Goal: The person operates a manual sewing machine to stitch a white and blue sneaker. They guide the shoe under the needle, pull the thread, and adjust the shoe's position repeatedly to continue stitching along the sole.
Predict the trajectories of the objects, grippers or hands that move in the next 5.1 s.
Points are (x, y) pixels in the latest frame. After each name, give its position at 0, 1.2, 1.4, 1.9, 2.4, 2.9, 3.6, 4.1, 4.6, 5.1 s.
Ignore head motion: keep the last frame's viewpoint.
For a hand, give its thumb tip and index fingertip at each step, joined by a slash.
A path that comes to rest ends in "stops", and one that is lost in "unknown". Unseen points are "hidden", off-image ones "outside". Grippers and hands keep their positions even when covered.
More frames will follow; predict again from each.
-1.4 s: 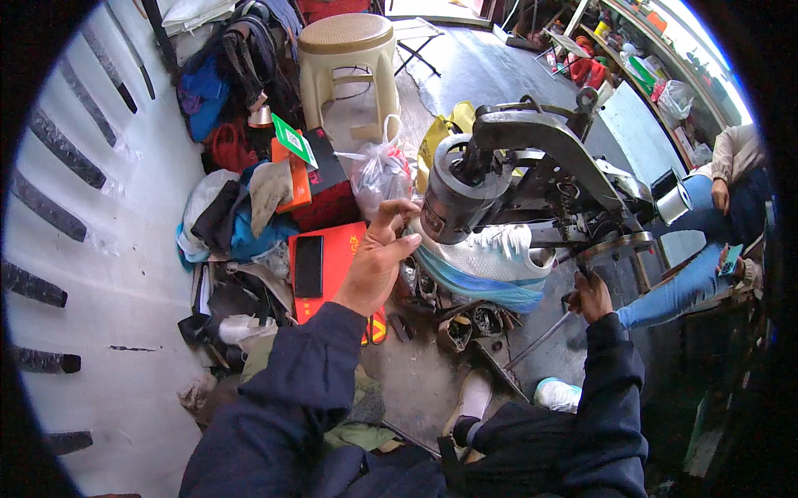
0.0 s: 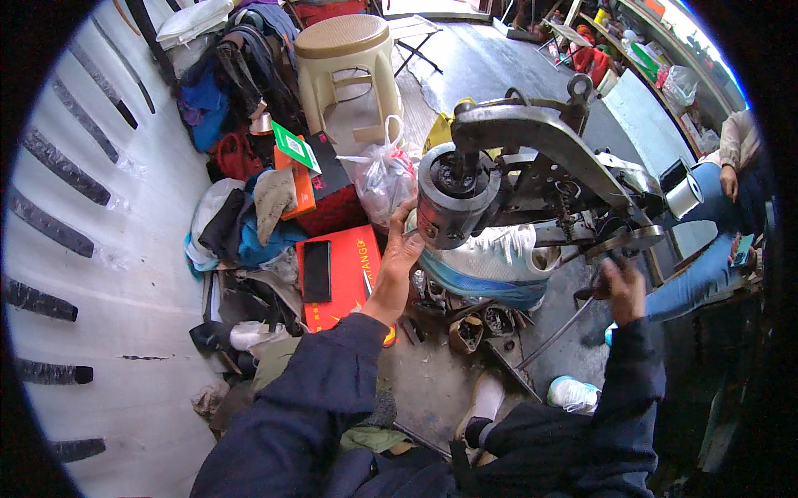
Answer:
left hand: (419, 235)/(415, 199) (418, 235)/(414, 206) (420, 233)/(416, 203) (420, 227)/(418, 197) (420, 228)/(418, 195) (411, 219)/(434, 216) (410, 245)/(426, 211) (462, 278)/(424, 209) (459, 281)/(423, 206) (417, 246)/(426, 216)
right hand: (608, 262)/(603, 262) (646, 251)/(639, 258) (625, 258)/(626, 256) (636, 254)/(632, 255) (652, 252)/(646, 256) (594, 266)/(591, 281) (628, 265)/(624, 266) (607, 264)/(602, 270) (604, 269)/(601, 281) (603, 265)/(598, 282)

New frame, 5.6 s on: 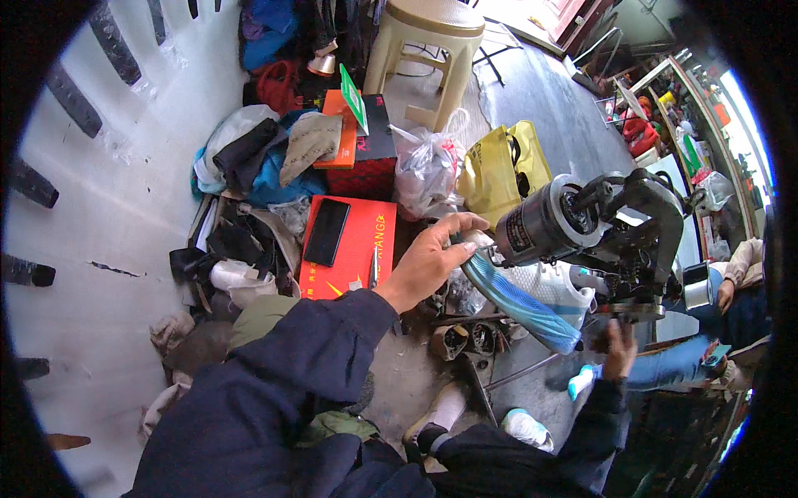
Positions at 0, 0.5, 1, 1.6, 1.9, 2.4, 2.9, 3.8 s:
right hand: (616, 324)/(614, 321) (601, 323)/(593, 333) (623, 329)/(621, 325) (600, 330)/(598, 330) (654, 324)/(646, 326) (642, 327)/(633, 328) (612, 322)/(602, 331) (589, 323)/(582, 329)

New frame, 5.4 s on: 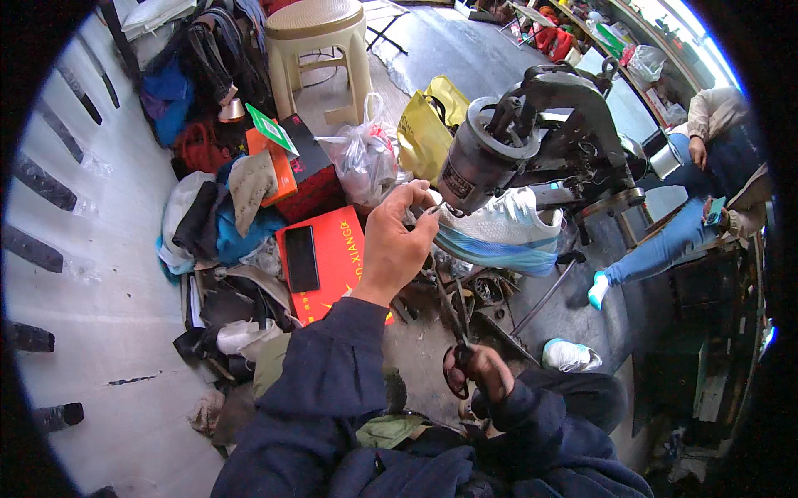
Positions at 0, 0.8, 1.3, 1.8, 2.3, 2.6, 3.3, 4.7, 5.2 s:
black-handled scissors: (455, 330) (463, 281) (354, 283) stops
left hand: (432, 217)/(430, 205) (433, 215)/(429, 207) (420, 188)/(432, 195) (441, 209)/(432, 188) (462, 252)/(425, 194) (459, 253)/(421, 192) (456, 258)/(428, 198) (423, 209)/(417, 181) (431, 215)/(422, 182)
right hand: (476, 356)/(448, 368) (492, 284)/(447, 326) (359, 336)/(370, 318) (488, 330)/(485, 322) (568, 234)/(572, 236) (600, 218)/(597, 216) (627, 209)/(621, 210) (628, 213)/(622, 209) (594, 230)/(589, 230)

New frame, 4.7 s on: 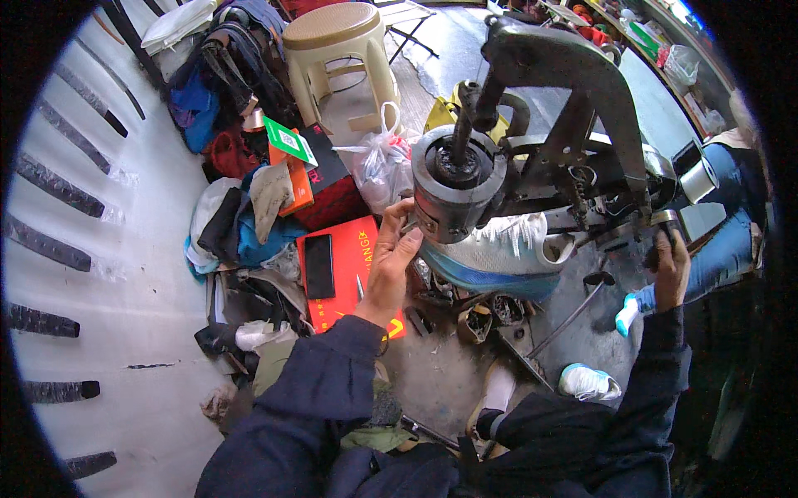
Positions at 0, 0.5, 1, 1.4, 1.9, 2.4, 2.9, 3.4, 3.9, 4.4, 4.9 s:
white and blue sneaker: (499, 255) (504, 260) (504, 261) (504, 261) (500, 263) (499, 261) (500, 262) (498, 261) (495, 260) (498, 262) (485, 267)
left hand: (422, 230)/(418, 200) (431, 236)/(427, 199) (423, 223)/(427, 194) (424, 222)/(427, 194) (421, 219)/(426, 197) (421, 220)/(425, 202) (420, 218)/(427, 205) (421, 217)/(429, 205) (427, 220)/(419, 194) (472, 283)/(415, 203) (455, 264)/(411, 200)
right hand: (659, 236)/(653, 231) (621, 253)/(617, 253) (609, 261)/(606, 264) (643, 243)/(641, 243) (661, 234)/(656, 233) (671, 228)/(665, 230) (650, 238)/(644, 241) (611, 257)/(610, 264) (614, 253)/(610, 254) (605, 259)/(607, 260) (608, 257)/(608, 259)

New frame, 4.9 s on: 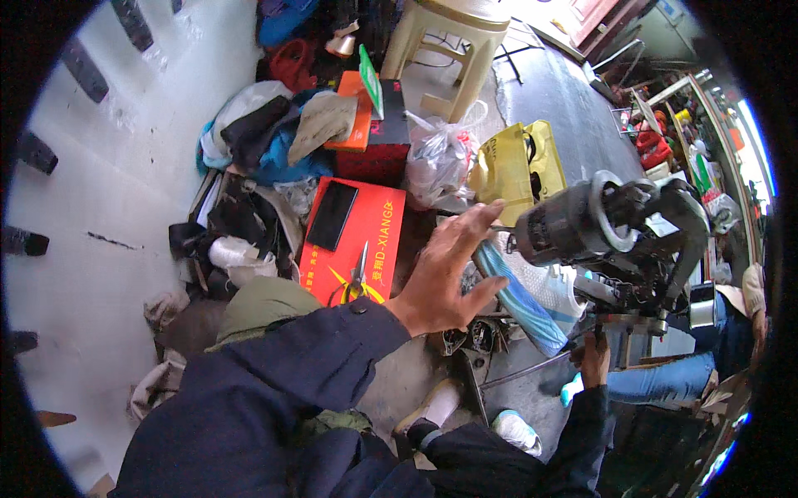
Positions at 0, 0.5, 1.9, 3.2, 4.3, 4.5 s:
white and blue sneaker: (529, 295) (553, 297) (541, 295) (521, 279) stops
sewing machine's metal crank wheel: (631, 324) (641, 325) (638, 323) (625, 321) (648, 328) (648, 328)
left hand: (498, 280)/(497, 204) (506, 252)/(507, 234) (512, 251)/(506, 237) (427, 195)/(438, 185) (455, 228)/(465, 205) (453, 226)/(467, 205)
right hand: (591, 332)/(588, 334) (596, 338)/(596, 333) (599, 330)/(595, 333) (584, 333)/(582, 333) (628, 309)/(611, 296) (628, 282)/(614, 272)

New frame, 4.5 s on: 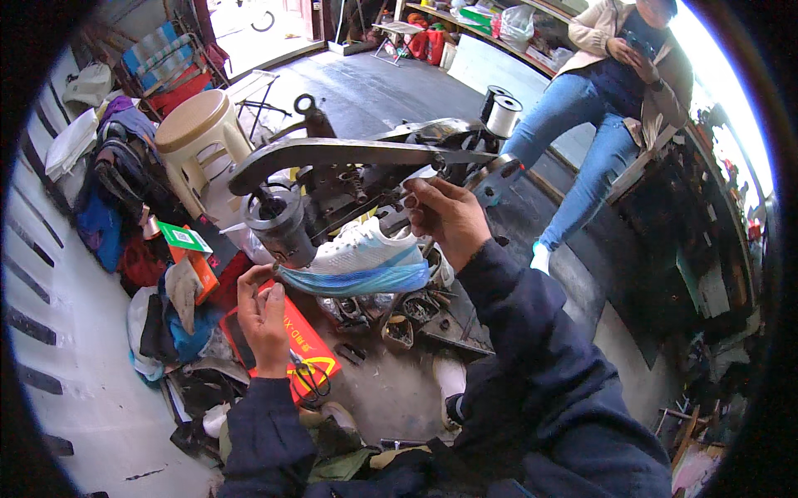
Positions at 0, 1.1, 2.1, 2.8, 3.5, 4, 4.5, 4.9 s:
left hand: (274, 287)/(269, 267) (280, 287)/(272, 269) (286, 287)/(280, 269) (280, 286)/(277, 277) (391, 260)/(358, 200) (373, 260)/(362, 233) (374, 270)/(359, 226) (368, 290)/(350, 249)
right hand: (419, 181)/(407, 186) (391, 216)/(382, 226) (411, 209)/(398, 209) (447, 193)/(431, 197) (439, 194)/(422, 198) (431, 193)/(414, 199) (447, 185)/(431, 189) (465, 180)/(455, 181)

